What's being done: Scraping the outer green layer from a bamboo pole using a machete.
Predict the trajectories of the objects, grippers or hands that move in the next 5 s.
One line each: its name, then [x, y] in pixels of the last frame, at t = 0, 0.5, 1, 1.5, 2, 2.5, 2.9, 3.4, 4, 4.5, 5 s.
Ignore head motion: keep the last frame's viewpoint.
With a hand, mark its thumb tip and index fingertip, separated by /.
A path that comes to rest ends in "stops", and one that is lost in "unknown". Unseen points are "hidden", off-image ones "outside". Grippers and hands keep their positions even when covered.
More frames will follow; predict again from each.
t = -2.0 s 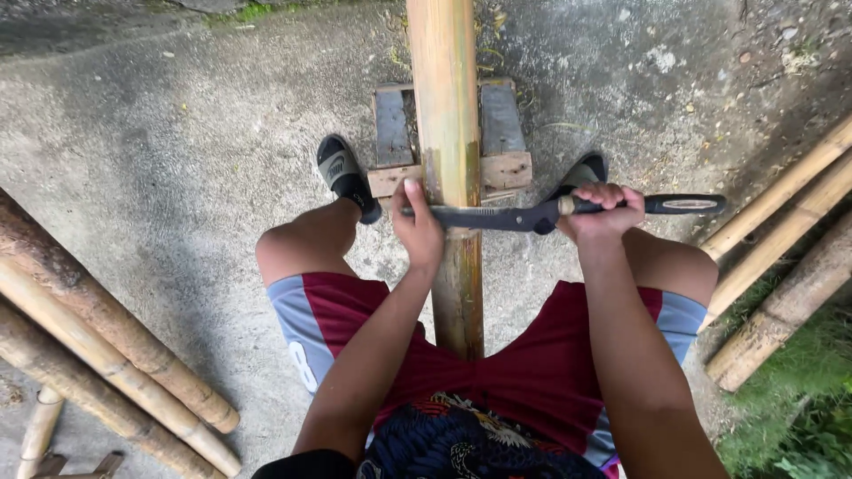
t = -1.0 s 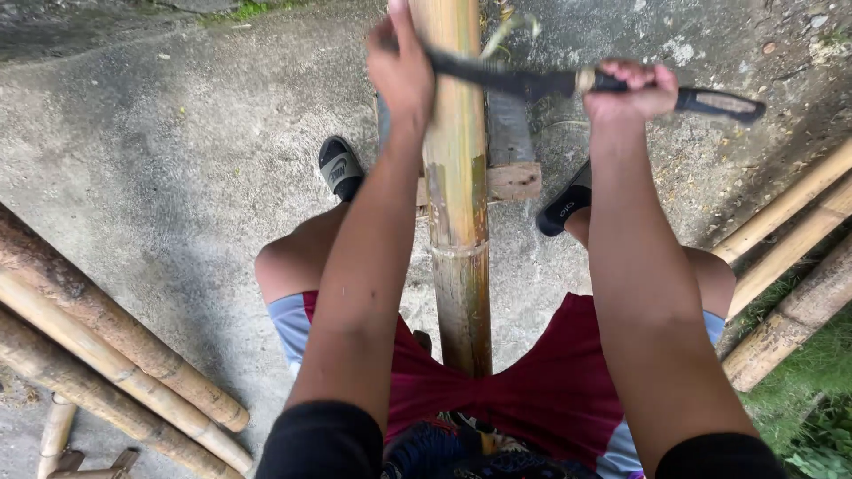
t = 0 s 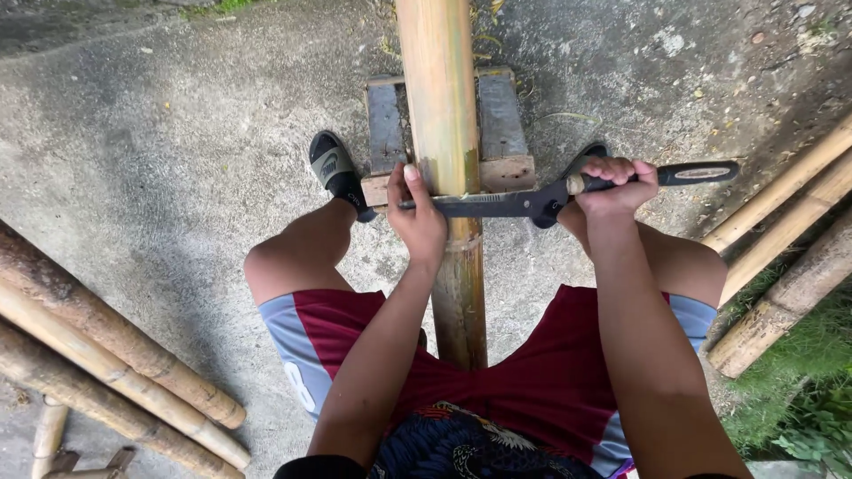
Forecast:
long-handled black machete: [572, 186] [574, 152] [578, 15] [585, 235] [577, 275] stops
left hand: [411, 173]/[402, 164] [404, 115]/[400, 111] outside [411, 213]/[420, 209] [407, 238]/[375, 220] [434, 225]/[429, 202] [433, 232]/[429, 205] stops
right hand: [638, 160]/[633, 178] [644, 132]/[638, 149] [660, 0]/[647, 24] [668, 211]/[658, 227] [671, 255]/[657, 269] [674, 268]/[657, 282] [679, 266]/[663, 280] stops

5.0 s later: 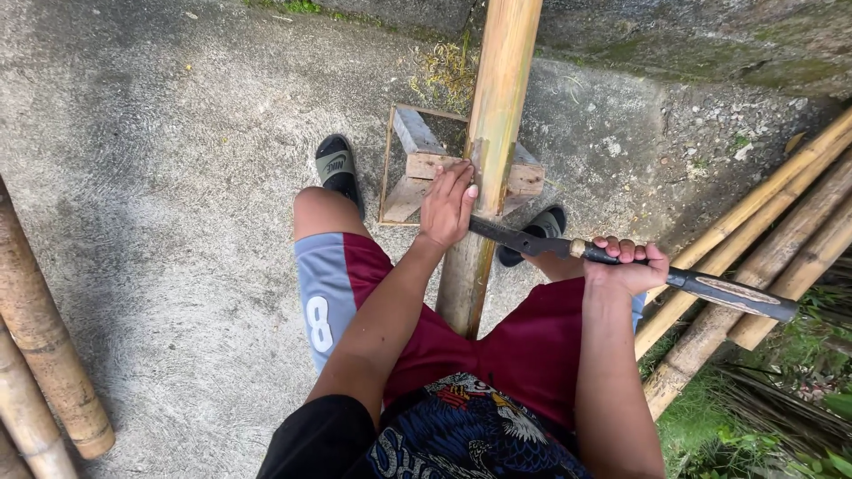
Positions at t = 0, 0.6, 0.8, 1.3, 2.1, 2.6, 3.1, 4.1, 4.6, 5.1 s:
long-handled black machete: [582, 249] [582, 244] [582, 243] [582, 240] [585, 241] [587, 237] [590, 222] [611, 152] [585, 237] [587, 238]
left hand: [471, 188]/[470, 168] [471, 188]/[472, 170] [471, 186]/[472, 168] [471, 184]/[472, 169] [472, 181]/[475, 171] [471, 175]/[474, 172] [466, 165]/[472, 167] [488, 90]/[491, 80] [473, 183]/[473, 168] [475, 184]/[474, 167]
right hand: [655, 245]/[642, 259] [658, 243]/[644, 257] [655, 238]/[643, 253] [653, 238]/[642, 252] [658, 238]/[645, 251] [660, 236]/[646, 250] [665, 219]/[652, 233] [691, 151]/[678, 168] [655, 233]/[644, 248] [656, 234]/[644, 249]

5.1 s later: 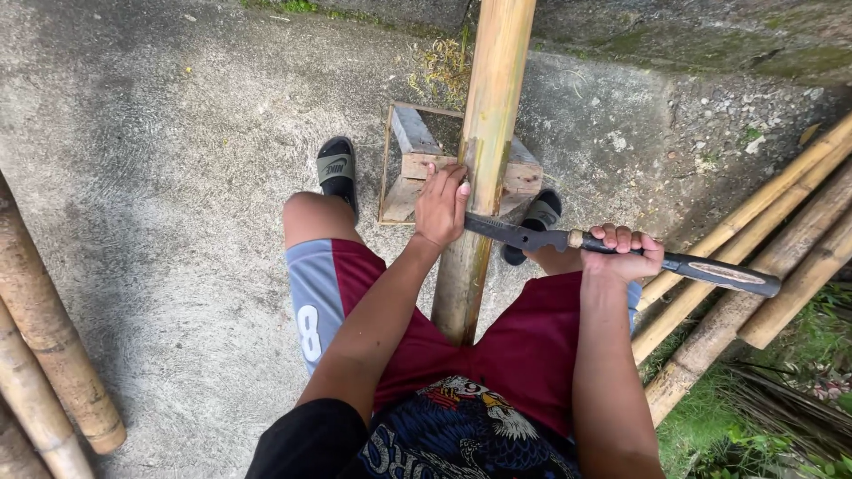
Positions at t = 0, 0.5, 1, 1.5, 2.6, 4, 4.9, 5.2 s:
long-handled black machete: [579, 239] [578, 234] [582, 207] [585, 211] [588, 199] [590, 204] [595, 176] [608, 124]
left hand: [465, 186]/[463, 169] [462, 183]/[463, 168] [462, 159]/[462, 143] [466, 157]/[466, 141] [464, 151]/[463, 132] [475, 147]/[473, 130] [477, 123]/[475, 105] [490, 61]/[486, 45]
right hand: [651, 235]/[639, 250] [650, 229]/[639, 245] [655, 201]/[642, 215] [659, 203]/[648, 220] [666, 186]/[655, 203] [660, 195]/[650, 209] [667, 163]/[657, 180] [683, 116]/[672, 134]

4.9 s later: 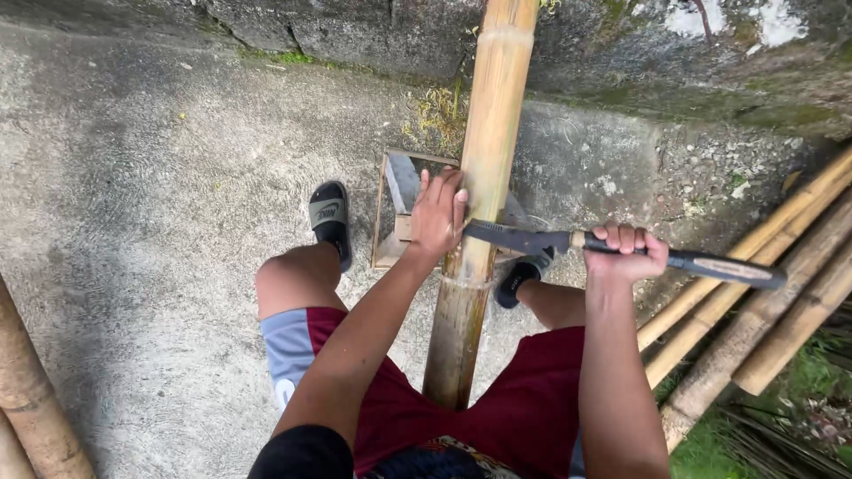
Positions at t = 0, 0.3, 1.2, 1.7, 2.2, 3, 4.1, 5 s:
long-handled black machete: [582, 239] [593, 190] [579, 256] [582, 241] [586, 213] [572, 267] [572, 277] [588, 215]
left hand: [463, 188]/[461, 168] [475, 128]/[471, 112] [460, 210]/[456, 188] [466, 199]/[460, 177] [471, 170]/[467, 150] [461, 218]/[452, 197] [459, 231]/[450, 208] [474, 169]/[465, 147]
right hand: [653, 226]/[644, 243] [668, 181]/[657, 199] [647, 241]/[640, 260] [647, 224]/[638, 242] [646, 206]/[641, 224] [632, 251]/[624, 268] [633, 262]/[624, 276] [651, 199]/[644, 218]

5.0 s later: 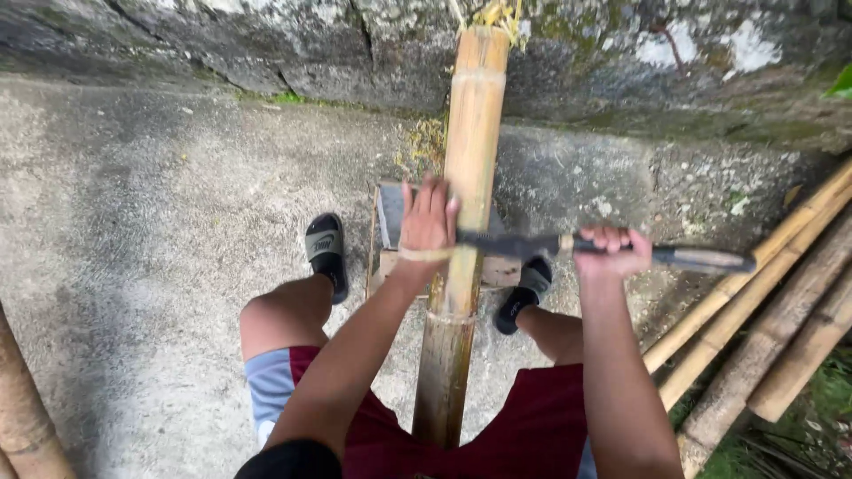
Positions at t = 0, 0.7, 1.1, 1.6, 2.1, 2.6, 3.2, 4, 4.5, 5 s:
long-handled black machete: [570, 243] [559, 296] [568, 258] [572, 268] [577, 226] [570, 260] [577, 224] [577, 222] [582, 119] [575, 162]
left hand: [451, 203]/[443, 182] [449, 256]/[436, 229] [460, 216]/[446, 192] [461, 248]/[445, 221] [467, 179]/[453, 157] [462, 235]/[449, 210] [470, 173]/[460, 151] [467, 197]/[454, 173] [474, 69]/[466, 57] unknown
right hand: [636, 225]/[629, 244] [620, 279]/[613, 295] [625, 243]/[618, 262] [629, 249]/[623, 265] [635, 221]/[628, 238] [624, 243]/[620, 261] [634, 219]/[627, 236] [632, 205]/[628, 220] [641, 113]/[634, 130] [638, 146]/[632, 165]

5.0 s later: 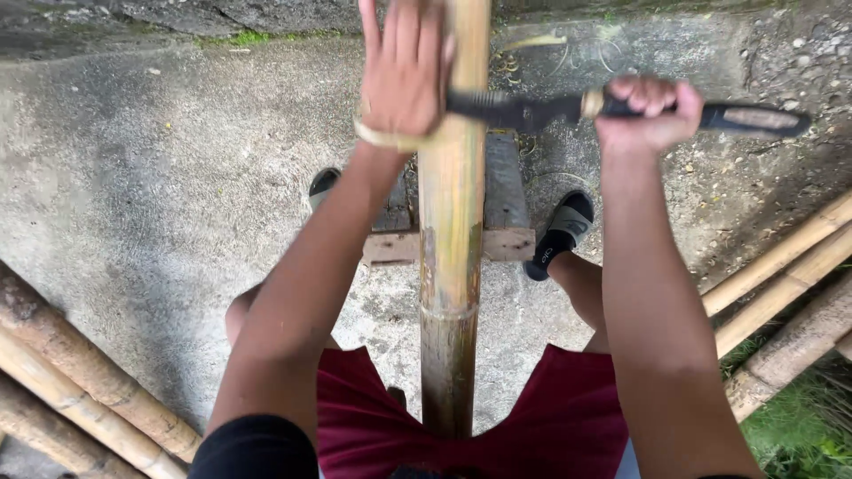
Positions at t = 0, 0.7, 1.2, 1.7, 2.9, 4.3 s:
long-handled black machete: [595, 104] [572, 228] [567, 292] [635, 89] [777, 404] [555, 369]
right hand: [686, 75]/[673, 105] [668, 203]/[655, 229] [655, 260]/[644, 284] [763, 66]/[742, 99] outside [637, 397]/[618, 417]

